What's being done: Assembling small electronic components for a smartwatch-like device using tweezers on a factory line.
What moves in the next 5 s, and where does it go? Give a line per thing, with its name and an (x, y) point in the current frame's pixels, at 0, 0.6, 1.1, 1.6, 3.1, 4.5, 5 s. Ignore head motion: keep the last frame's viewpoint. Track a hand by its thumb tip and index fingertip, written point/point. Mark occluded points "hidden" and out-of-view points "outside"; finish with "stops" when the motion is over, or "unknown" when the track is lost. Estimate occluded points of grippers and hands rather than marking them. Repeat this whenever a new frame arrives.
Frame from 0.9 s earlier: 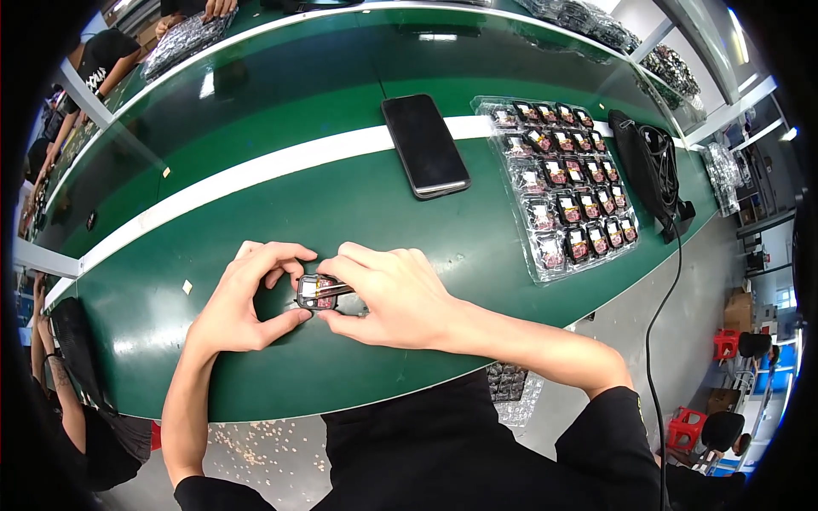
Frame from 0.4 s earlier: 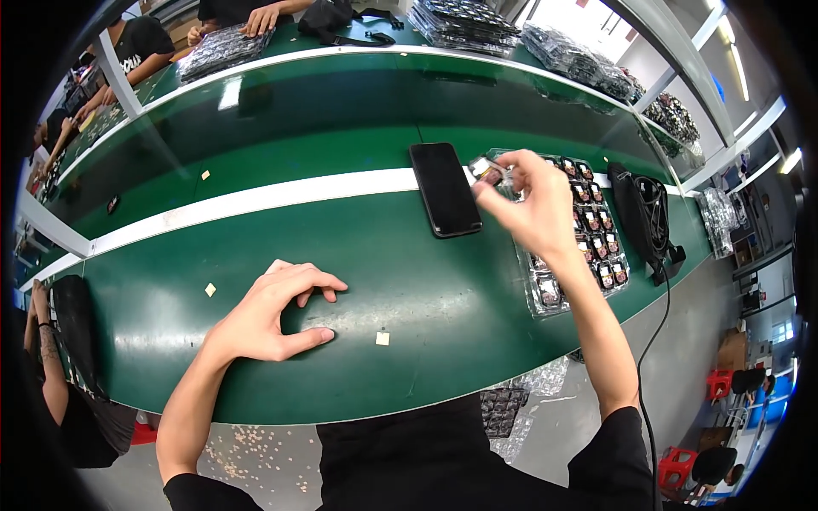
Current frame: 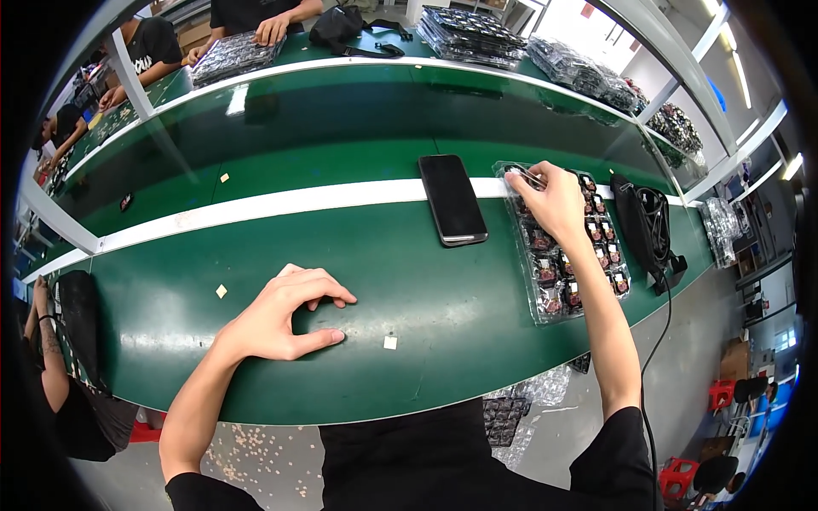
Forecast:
black smartwatch module with red circuit board: (125, 202) (125, 202) (125, 202) (141, 197) (354, 305) (355, 313) (356, 313)
metal tweezers: (533, 180) (520, 207) (518, 220) (414, 301) (411, 312) (404, 314) (405, 317)
left hand: (337, 340)/(350, 305) (337, 337)/(348, 308) (315, 285)/(318, 270) (155, 194)/(136, 184) (353, 344)/(356, 296) (346, 352)/(351, 302) (350, 350)/(354, 305)
right hand: (509, 181)/(531, 182) (511, 211)/(519, 199) (504, 223)/(515, 204) (405, 305)/(405, 288) (404, 311)/(398, 303) (399, 315)/(390, 305) (400, 318)/(389, 308)

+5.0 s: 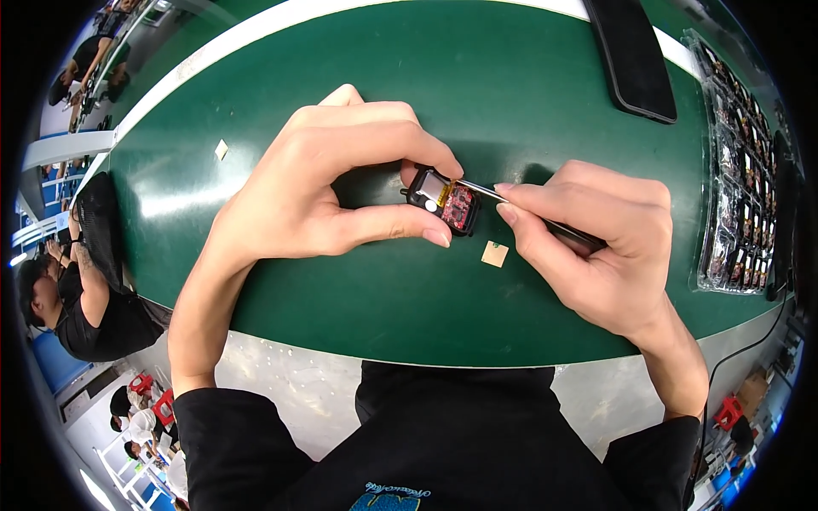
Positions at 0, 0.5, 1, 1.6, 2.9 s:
black smartwatch module with red circuit board: (444, 201) (446, 209) (440, 200) (418, 295) hidden
metal tweezers: (530, 213) (530, 217) (545, 189) (506, 192) (669, 57)
left hand: (423, 251)/(441, 173) (431, 244)/(446, 177) (428, 239)/(449, 161) (432, 230)/(477, 141) (418, 216)/(445, 169)
right hand: (520, 211)/(507, 192) (518, 212)/(511, 199) (532, 195)/(531, 188) (467, 233)/(483, 175) (632, 60)/(667, 72)

